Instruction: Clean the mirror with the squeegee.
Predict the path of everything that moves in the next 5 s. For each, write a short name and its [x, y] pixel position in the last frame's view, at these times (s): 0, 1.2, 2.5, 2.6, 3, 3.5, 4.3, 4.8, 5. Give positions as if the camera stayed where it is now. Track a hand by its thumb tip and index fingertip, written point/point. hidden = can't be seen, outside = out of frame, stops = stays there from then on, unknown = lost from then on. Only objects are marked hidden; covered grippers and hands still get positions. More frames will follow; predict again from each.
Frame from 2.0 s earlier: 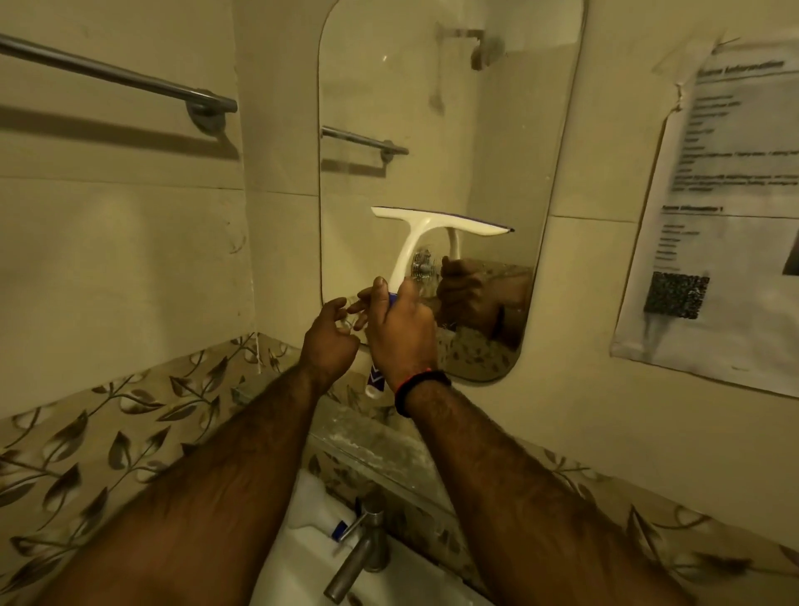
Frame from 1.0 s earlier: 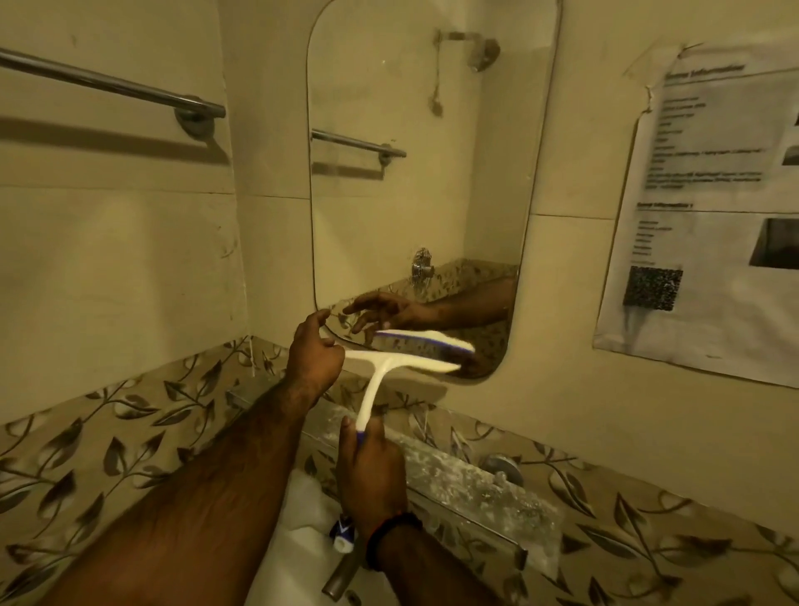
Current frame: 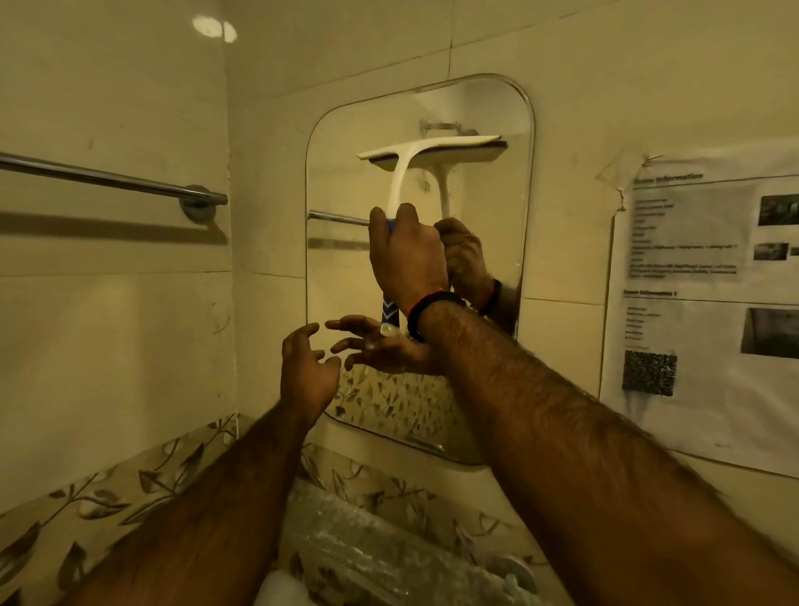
white and blue squeegee: [396, 194] [407, 234] [390, 456] [388, 466] [389, 493] [379, 417] [374, 158] [370, 188] [369, 237]
left hand: [335, 358]/[317, 323] [334, 352]/[313, 320] [326, 406]/[305, 372] [326, 409]/[306, 372] [324, 416]/[307, 379] [327, 395]/[307, 357] [319, 314]/[302, 278] [320, 327]/[303, 293] [316, 348]/[299, 312]
right hand: [375, 210]/[386, 218] [392, 263]/[403, 269] [368, 477]/[376, 492] [367, 487]/[373, 498] [369, 511]/[375, 524] [358, 441]/[368, 446] [362, 175]/[371, 186] [357, 218]/[368, 220] [352, 278]/[358, 265]

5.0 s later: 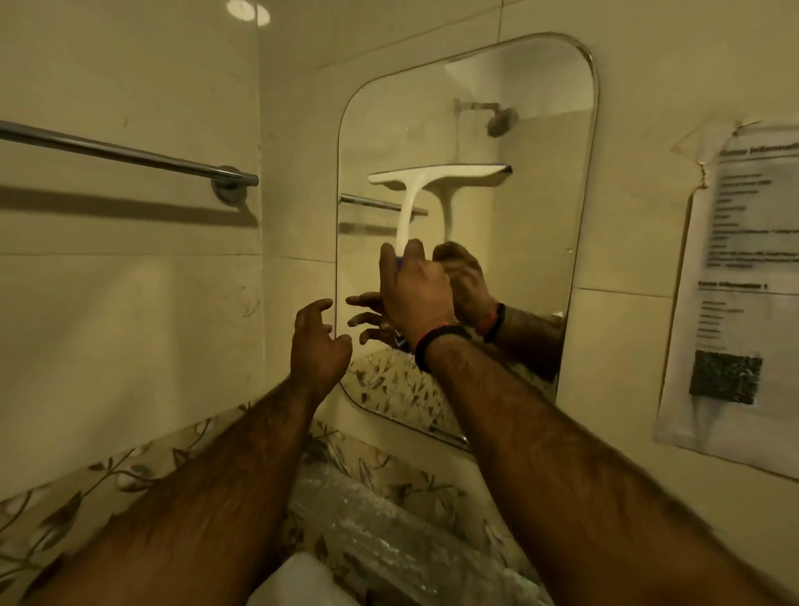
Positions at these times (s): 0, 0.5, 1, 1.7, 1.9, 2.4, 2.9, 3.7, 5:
white and blue squeegee: [404, 222] [402, 341] [404, 436] [413, 485] [416, 460] [382, 234] [362, 168] [362, 160] [353, 403]
left hand: [345, 338]/[328, 301] [365, 378]/[342, 344] [372, 423]/[357, 383] [410, 441]/[351, 393] [409, 443]/[360, 398] [382, 366]/[332, 326] [357, 338]/[308, 300] [368, 338]/[322, 303] [321, 406]/[300, 347]
right hand: [386, 267]/[392, 252] [383, 368]/[394, 374] [383, 462]/[394, 472] [389, 511]/[398, 519] [391, 488]/[399, 488] [363, 256]/[374, 271] [345, 187]/[357, 199] [348, 180]/[360, 189] [335, 430]/[347, 437]

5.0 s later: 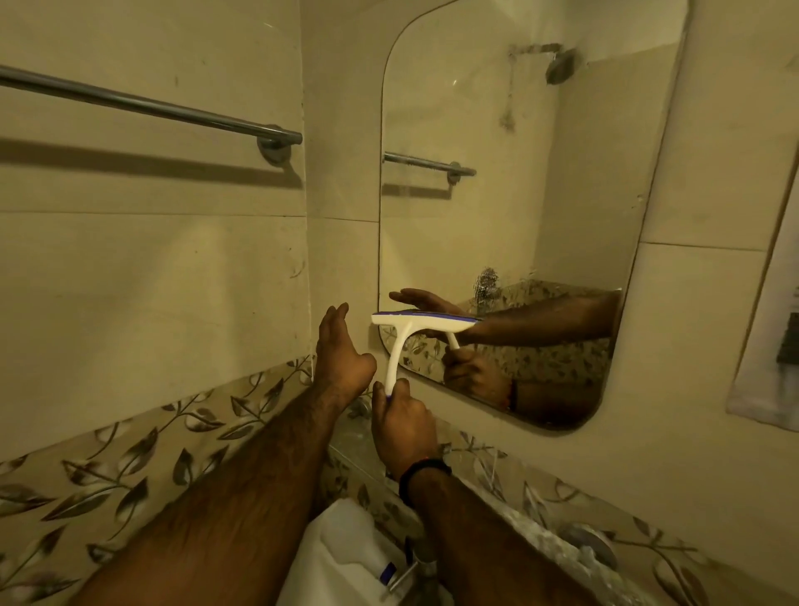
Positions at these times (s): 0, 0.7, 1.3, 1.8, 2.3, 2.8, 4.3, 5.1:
white and blue squeegee: [395, 360] [391, 374] [392, 400] [389, 417] [378, 416] [410, 273] [446, 257] [426, 375]
left hand: [363, 362]/[343, 305] [365, 364]/[346, 306] [376, 363]/[354, 306] [375, 363]/[356, 305] [379, 361]/[360, 305] [372, 317]/[348, 292] [402, 324]/[372, 295] [396, 345]/[368, 313]
right hand: [377, 384]/[388, 392] [372, 393]/[378, 401] [371, 416]/[379, 420] [370, 428]/[378, 432] [355, 438]/[367, 439] [391, 295]/[400, 303] [428, 288]/[429, 289] [401, 395]/[410, 400]

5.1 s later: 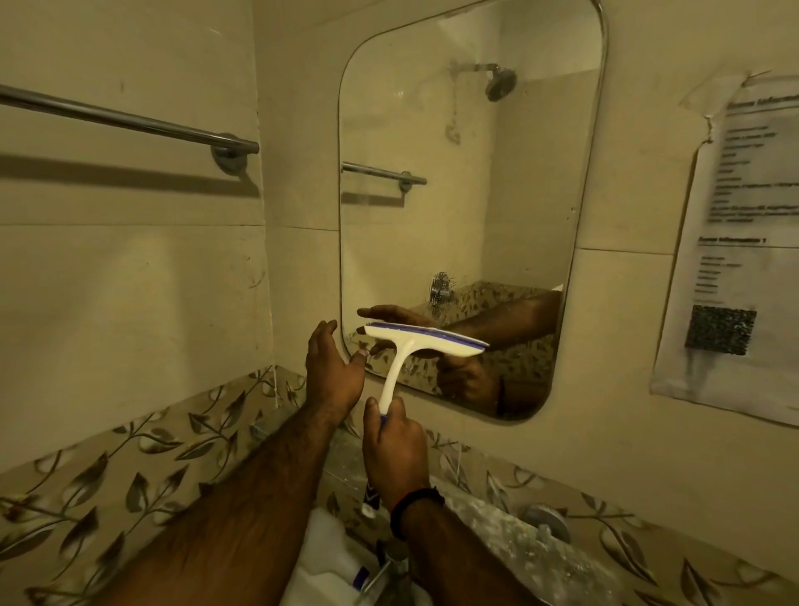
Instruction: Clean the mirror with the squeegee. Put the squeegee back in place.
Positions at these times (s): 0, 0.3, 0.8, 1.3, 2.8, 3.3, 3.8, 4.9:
white and blue squeegee: [392, 377] [390, 403] [389, 423] [390, 431] [383, 334] [432, 325] [716, 360] outside
left hand: [361, 350]/[332, 320] [361, 351]/[331, 320] [360, 352]/[333, 321] [361, 357]/[333, 325] [350, 327]/[319, 302] [394, 317]/[343, 286] [559, 325]/[489, 274] outside
right hand: [368, 399]/[377, 403] [366, 420]/[371, 425] [369, 436]/[370, 444] [368, 443]/[367, 454] [359, 343]/[370, 353] [403, 332]/[414, 338] [591, 348]/[584, 361] outside

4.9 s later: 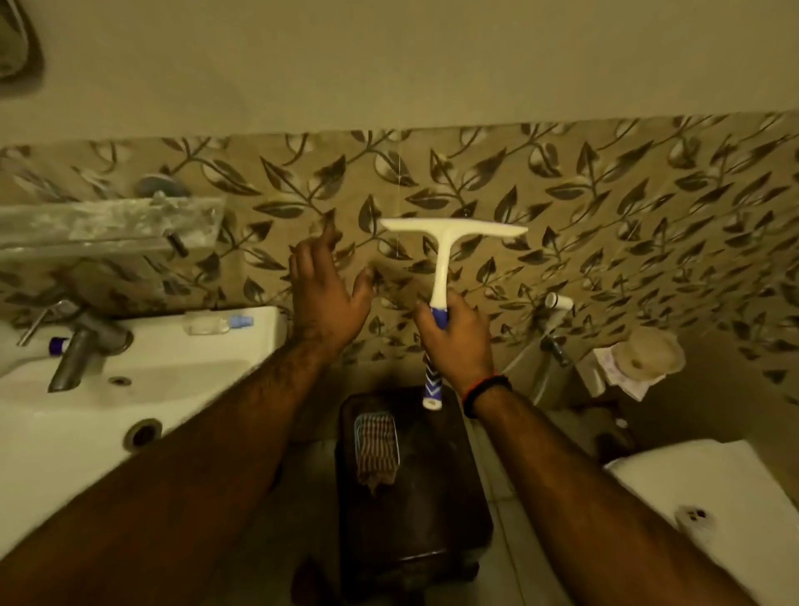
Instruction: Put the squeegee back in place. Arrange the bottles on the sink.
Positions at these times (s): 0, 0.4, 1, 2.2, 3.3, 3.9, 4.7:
white and blue squeegee: [441, 281] [434, 372] [432, 421] [433, 441] [409, 432] [409, 432] hidden
left hand: [367, 272]/[336, 237] [364, 354]/[342, 327] [389, 422]/[370, 399] [389, 445]/[360, 420] [335, 303]/[295, 260] [265, 317]/[215, 270] [47, 411]/outside
right hand: [417, 302]/[423, 313] [423, 391]/[426, 398] [424, 434]/[432, 444] [424, 451]/[444, 444] [351, 287]/[389, 249] [273, 290]/[307, 237] [133, 364]/[159, 302]

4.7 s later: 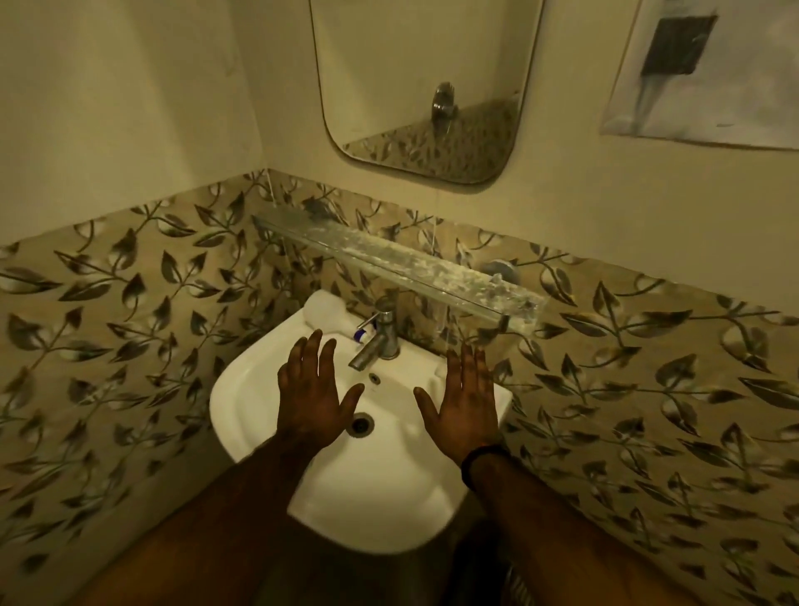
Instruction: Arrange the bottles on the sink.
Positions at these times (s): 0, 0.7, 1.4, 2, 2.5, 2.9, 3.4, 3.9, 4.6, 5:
left hand: [360, 385]/[330, 345] [368, 404]/[350, 368] [395, 420]/[393, 388] [360, 421]/[358, 399] [336, 379]/[335, 364] [342, 349]/[351, 319] [345, 341]/[356, 333] [335, 336]/[352, 321] [334, 295]/[333, 285] [333, 293]/[322, 280]
right hand: [421, 387]/[455, 351] [445, 398]/[466, 367] [447, 389]/[463, 375] [436, 370]/[450, 367] [420, 393]/[449, 393] [367, 387]/[376, 385] [360, 335]/[361, 329] [355, 341]/[360, 330] [334, 348]/[351, 319] [329, 348]/[344, 321]

